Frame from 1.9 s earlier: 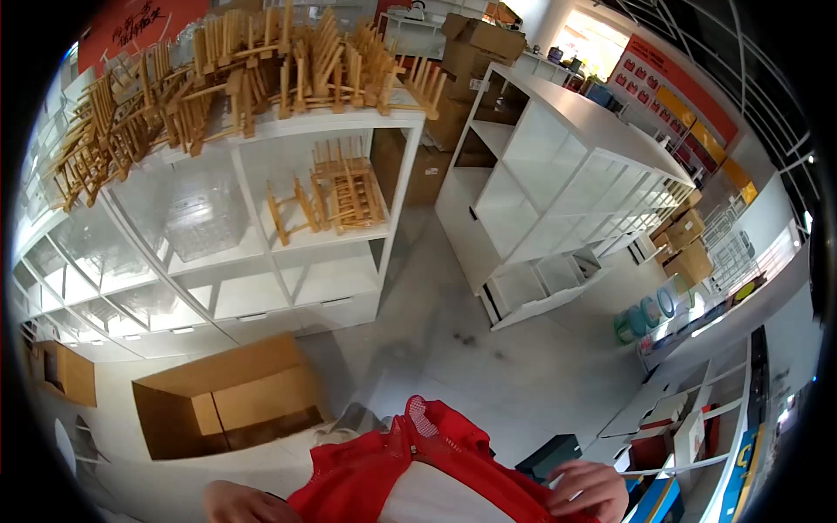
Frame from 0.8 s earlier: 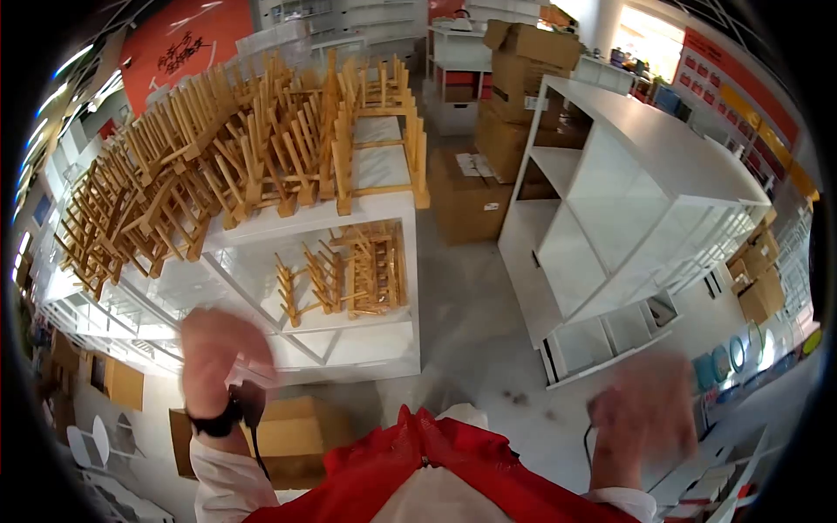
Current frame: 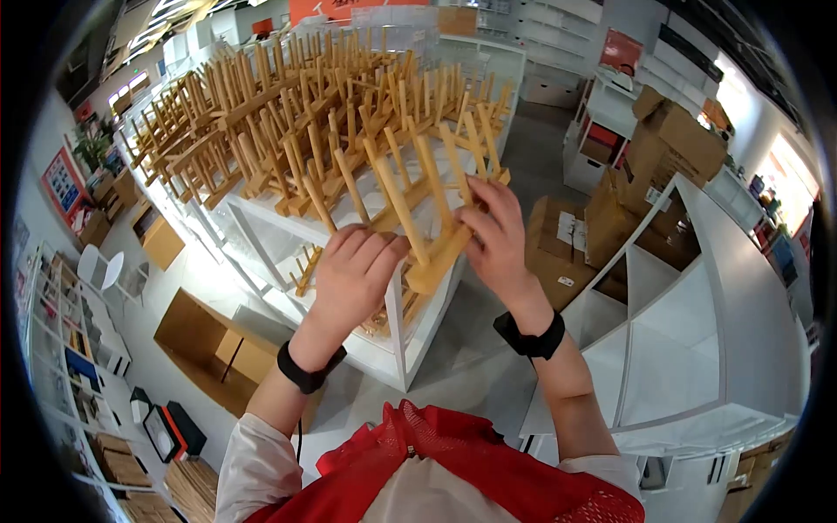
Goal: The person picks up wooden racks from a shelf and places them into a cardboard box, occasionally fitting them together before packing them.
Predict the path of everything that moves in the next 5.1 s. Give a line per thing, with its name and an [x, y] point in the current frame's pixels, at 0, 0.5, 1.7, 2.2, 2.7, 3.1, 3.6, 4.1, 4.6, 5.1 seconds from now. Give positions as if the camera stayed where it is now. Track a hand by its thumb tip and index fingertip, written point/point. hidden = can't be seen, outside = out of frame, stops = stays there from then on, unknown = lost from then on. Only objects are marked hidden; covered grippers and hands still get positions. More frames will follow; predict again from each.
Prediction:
short wooden peg rack: [395, 207] [437, 242] [268, 419] [196, 395] [222, 367] [263, 391] [278, 408] [282, 412] stops
left hand: [392, 259]/[405, 241] [352, 276]/[368, 267] [263, 450]/[262, 437] [186, 409]/[181, 393] [205, 402]/[196, 396] [235, 414]/[233, 415] [234, 416]/[234, 418] [235, 419]/[235, 419] [232, 412]/[232, 414] [223, 430]/[224, 429]
right hand: [464, 227]/[459, 212] [554, 287]/[537, 234] [362, 412]/[335, 383] [231, 391]/[227, 378] [232, 361]/[238, 360] [271, 383]/[275, 385] [286, 420]/[287, 420] [286, 409]/[286, 404] [277, 397]/[280, 398] [238, 382]/[242, 381]

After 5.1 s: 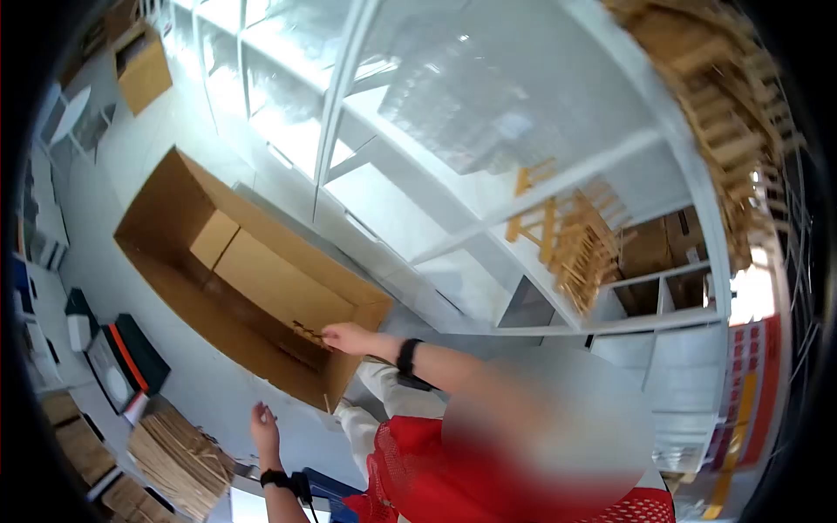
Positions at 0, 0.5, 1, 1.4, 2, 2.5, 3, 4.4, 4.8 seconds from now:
long wooden peg rack: hidden [712, 150] [712, 150] [712, 158] [727, 146] [760, 137] [732, 231] [293, 309] [306, 329]
left hand: [267, 410]/[262, 404] [274, 489]/[272, 495] [620, 323]/[629, 301] [745, 221]/[748, 199] [769, 219]/[767, 197] [792, 231]/[799, 200] [770, 379]/[793, 309] [248, 356]/[218, 347] [242, 360]/[219, 353]
right hand: [323, 341]/[322, 335] [511, 382]/[505, 380] [738, 338]/[744, 320] [745, 253]/[744, 238] [765, 252]/[764, 227] [783, 255]/[785, 233] [770, 329]/[772, 291] [312, 316]/[319, 319] [324, 331]/[329, 332]

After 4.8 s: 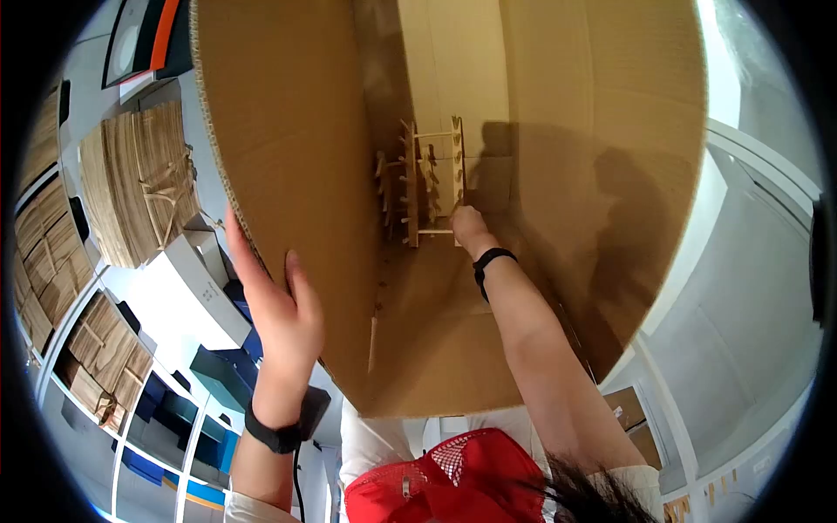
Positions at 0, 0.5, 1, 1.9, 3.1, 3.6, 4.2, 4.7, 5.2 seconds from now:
long wooden peg rack: [434, 182] [420, 172] [421, 178] [440, 180] [450, 204] [495, 311] [490, 261] [415, 185] [405, 167]
left hand: [284, 258]/[230, 203] [282, 264]/[217, 221] [289, 260]/[235, 209] [296, 258]/[245, 194] [297, 261]/[240, 198] [419, 227]/[414, 195] [398, 199]/[414, 215] [386, 202]/[371, 188] [390, 198]/[373, 181]
right hand: [454, 220]/[458, 225] [449, 227]/[443, 207] [447, 228]/[446, 228] [429, 219]/[422, 209] [442, 230]/[437, 231] [570, 270]/[557, 279] [510, 276]/[541, 220] [429, 205]/[437, 198] [424, 200]/[431, 189]

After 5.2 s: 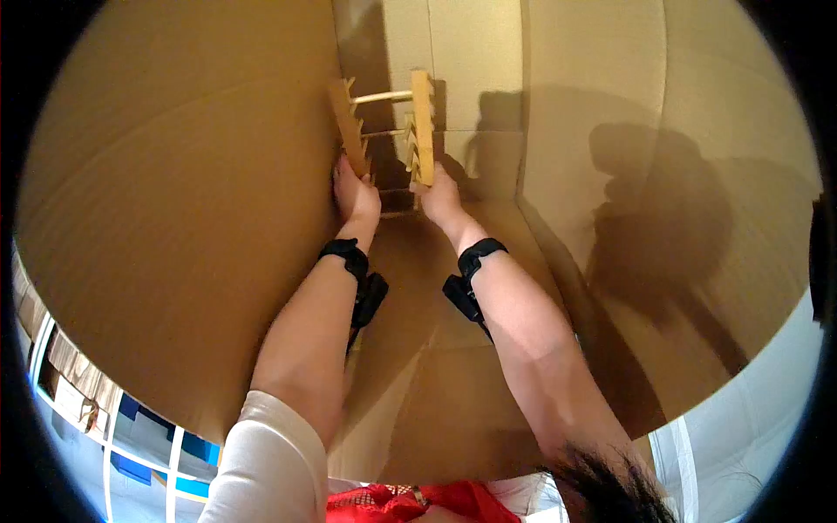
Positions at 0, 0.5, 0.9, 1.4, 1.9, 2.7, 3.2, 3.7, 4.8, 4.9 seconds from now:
short wooden peg rack: [388, 167] [406, 162] [416, 157] [403, 168] hidden hidden hidden hidden hidden hidden
long wooden peg rack: [388, 137] [430, 139] [437, 148] [468, 147] hidden hidden hidden hidden hidden hidden
left hand: [369, 178]/[348, 156] [377, 173]/[370, 160] [390, 161]/[386, 158] [381, 154]/[389, 159] unknown
right hand: [415, 181]/[425, 167] [456, 170]/[465, 159] [454, 180]/[462, 168] [475, 195]/[480, 174] unknown

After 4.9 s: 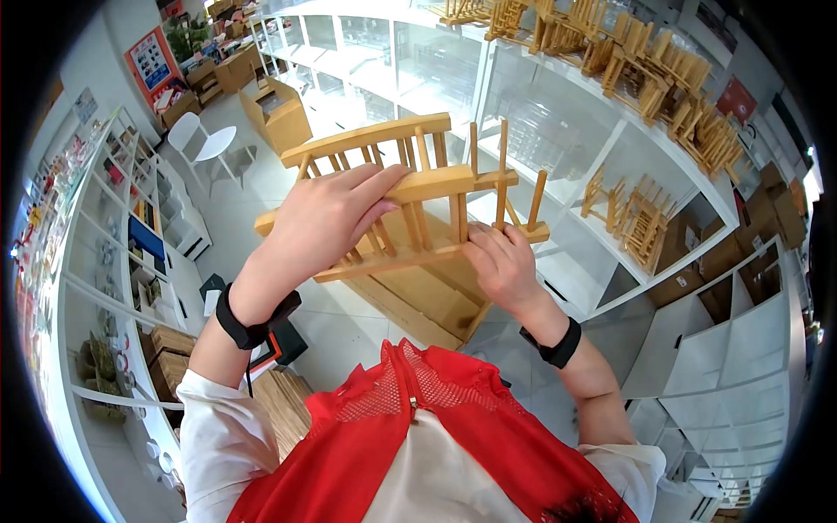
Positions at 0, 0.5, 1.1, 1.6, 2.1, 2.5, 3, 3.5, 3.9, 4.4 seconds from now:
short wooden peg rack: [379, 174] [385, 202] [369, 197] [373, 203] [317, 215] [304, 206] [344, 197] [358, 242] [366, 244] [370, 253]
long wooden peg rack: [425, 222] [431, 238] [426, 222] [411, 227] [346, 233] [320, 225] [352, 206] [361, 252] [363, 253] [364, 261]
left hand: [386, 205]/[402, 170] [394, 229]/[391, 187] [396, 233]/[380, 215] [397, 254]/[401, 246] [337, 245]/[336, 239] [305, 227]/[306, 218] [344, 210]/[347, 208] [315, 206]/[319, 202] stops
right hand: [472, 253]/[471, 246] [473, 259]/[468, 251] [480, 251]/[477, 236] [437, 184]/[438, 155] [359, 208]/[361, 209] [337, 212]/[338, 217] [364, 196]/[369, 196] [373, 250]/[376, 252] [366, 253]/[367, 258] [362, 269]/[363, 265]

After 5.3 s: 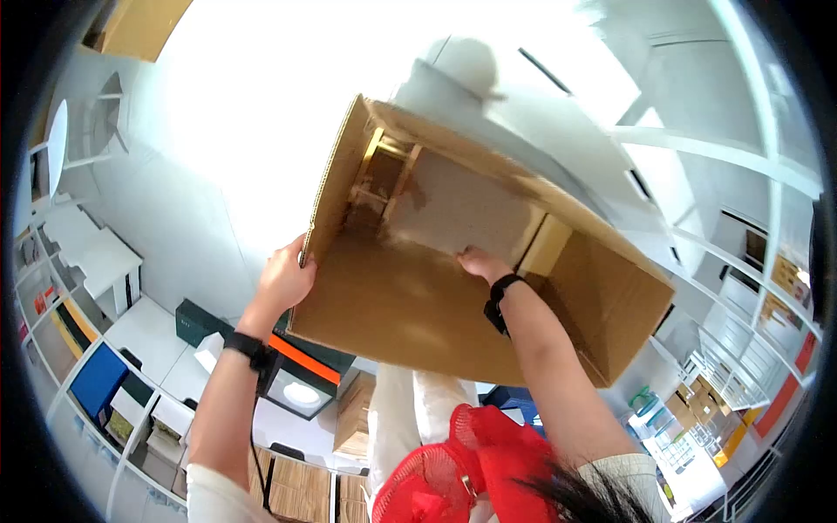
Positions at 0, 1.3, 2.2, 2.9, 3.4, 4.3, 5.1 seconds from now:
small wooden peg rack: [775, 242] [775, 242] [775, 242] [770, 256] [773, 302] [658, 470] [505, 276]
left hand: [310, 256]/[308, 238] [577, 440]/[580, 428] [740, 366]/[743, 356] [778, 301]/[784, 292] [776, 351]/[785, 337] outside/[656, 514] [433, 328]/[398, 268]
right hand: [456, 252]/[469, 251] [549, 492]/[538, 491] [684, 437]/[682, 431] [730, 385]/[727, 380] [744, 362]/[743, 356] [685, 472]/[714, 475] [533, 347]/[561, 286]

